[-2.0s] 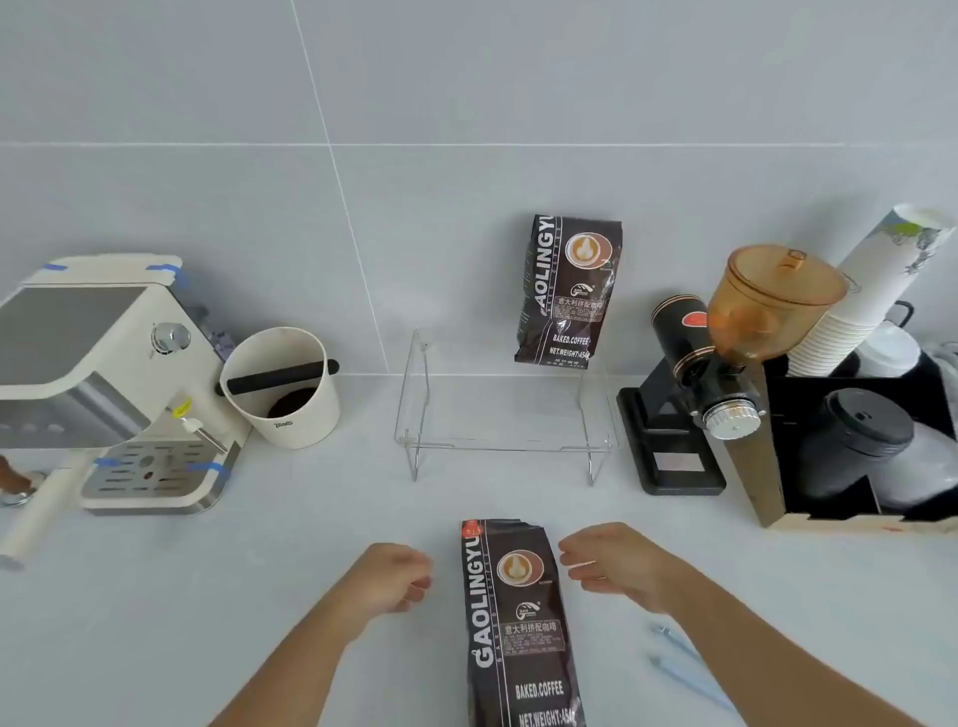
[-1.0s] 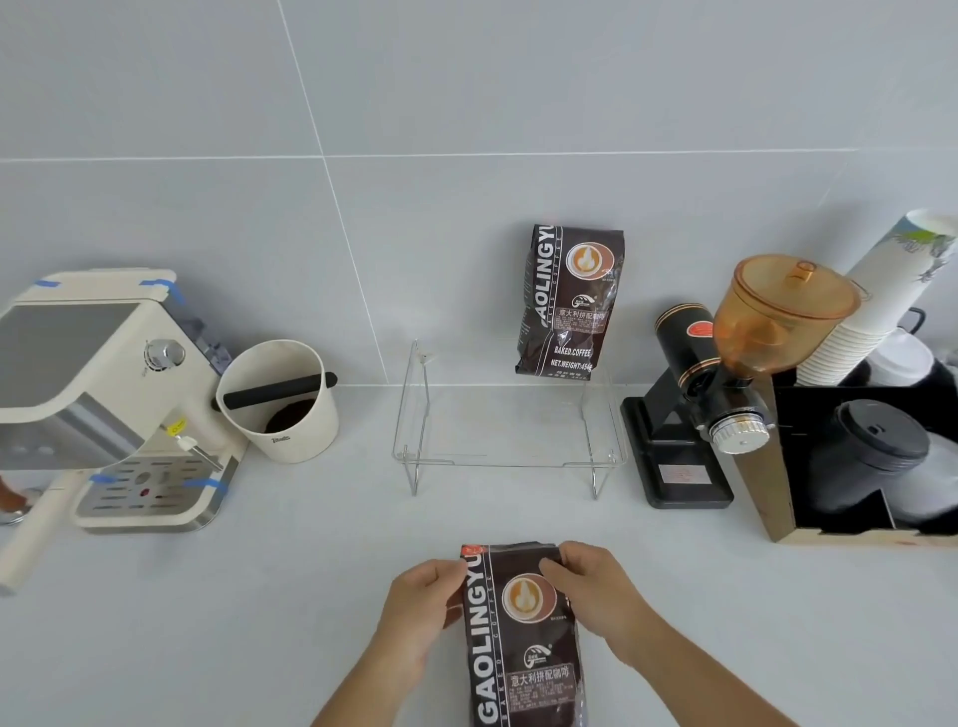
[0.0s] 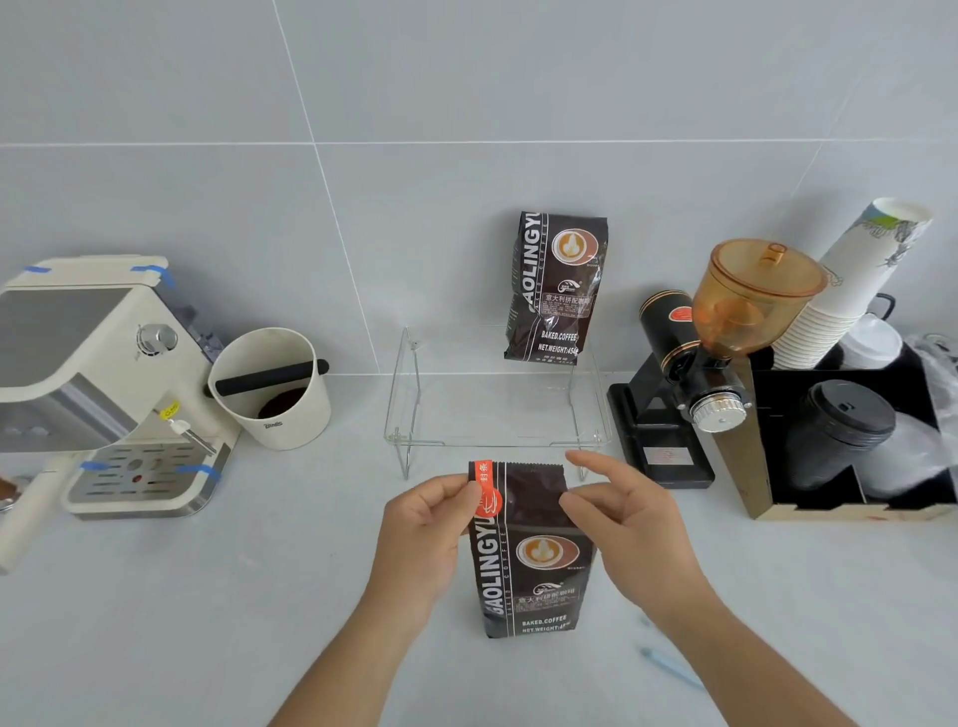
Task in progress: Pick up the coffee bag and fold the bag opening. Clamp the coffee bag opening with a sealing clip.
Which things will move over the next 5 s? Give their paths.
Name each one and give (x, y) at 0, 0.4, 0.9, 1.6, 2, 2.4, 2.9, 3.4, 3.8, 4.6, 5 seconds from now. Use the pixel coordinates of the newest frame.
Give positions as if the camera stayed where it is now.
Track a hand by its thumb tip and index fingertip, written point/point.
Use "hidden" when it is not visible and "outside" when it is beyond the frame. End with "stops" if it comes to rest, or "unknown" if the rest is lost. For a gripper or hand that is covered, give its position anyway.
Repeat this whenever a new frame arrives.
dark brown coffee bag: (530, 558) (532, 559) (534, 579) (536, 598) (539, 599) (540, 594) (546, 599) (546, 593) (546, 595) (535, 590) (528, 589)
light blue sealing clip: (672, 661) (672, 661) (672, 661) (672, 661) (672, 661) (672, 661) (701, 669) (701, 676) (693, 621) (559, 526) (530, 529)
left hand: (478, 490)/(494, 486) (488, 499)/(497, 473) (495, 517)/(501, 524) (504, 556)/(517, 538) (496, 562)/(507, 567) (484, 560)/(500, 562) (487, 566)/(505, 570) (473, 557)/(508, 548) (475, 559)/(491, 547) (466, 547)/(470, 538) (465, 544)/(460, 543)
right hand: (566, 499)/(565, 459) (567, 505)/(552, 483) (555, 510)/(556, 524) (535, 522)/(542, 544) (561, 553)/(560, 546) (695, 586)/(691, 579) (742, 692)/(746, 702) (756, 699)/(752, 710) (747, 642)/(749, 660) (614, 514)/(606, 519) (583, 506)/(570, 518)

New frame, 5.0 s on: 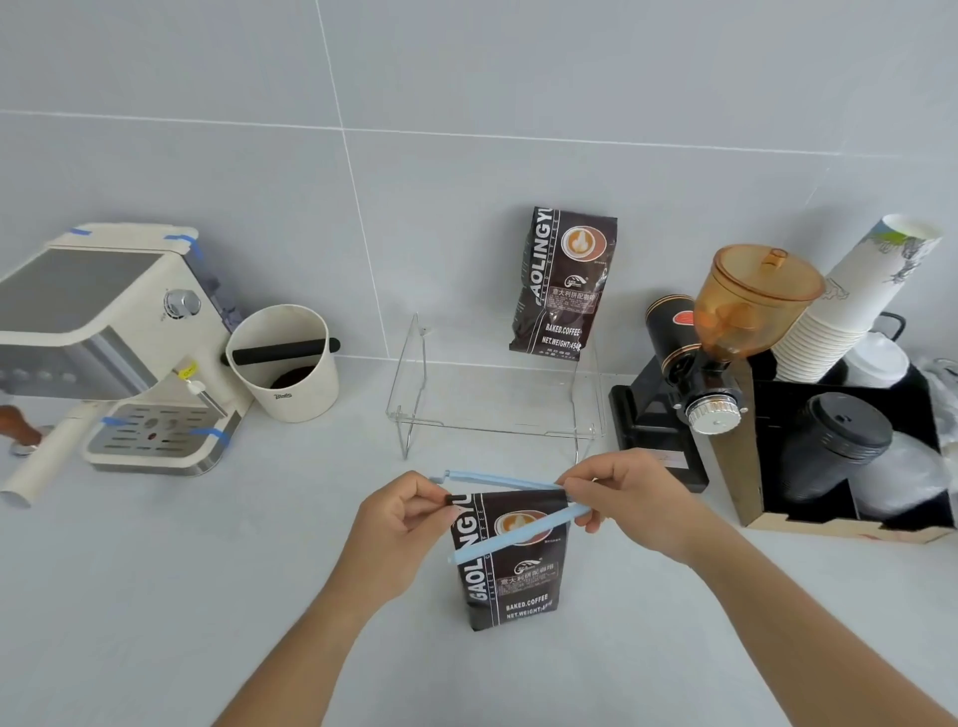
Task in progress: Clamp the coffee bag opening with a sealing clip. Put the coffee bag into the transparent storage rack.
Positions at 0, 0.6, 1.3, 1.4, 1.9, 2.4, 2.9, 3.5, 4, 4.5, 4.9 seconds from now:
dark brown coffee bag: (509, 559) (515, 560) (512, 564) (512, 564) (515, 573) (512, 572) (511, 567) (511, 541) (508, 406) (478, 278) (462, 270)
light blue sealing clip: (516, 507) (522, 509) (510, 507) (510, 506) (509, 518) (511, 518) (509, 504) (506, 467) (509, 317) (472, 182) (457, 193)
left hand: (452, 514)/(448, 511) (455, 509)/(452, 506) (451, 531)/(445, 451) (451, 523)/(456, 460) (454, 518)/(463, 506) (450, 520)/(462, 508) (468, 570)/(466, 524) (468, 567)/(485, 546) (457, 439)/(476, 417) (437, 318)/(454, 296) (428, 297)/(443, 280)
right hand: (569, 486)/(555, 496) (575, 535)/(555, 504) (559, 524)/(548, 506) (560, 525)/(549, 508) (565, 524)/(559, 515) (563, 533)/(554, 510) (545, 571)/(543, 521) (551, 568)/(534, 529) (550, 443)/(534, 407) (520, 313)/(508, 287) (498, 298)/(487, 277)

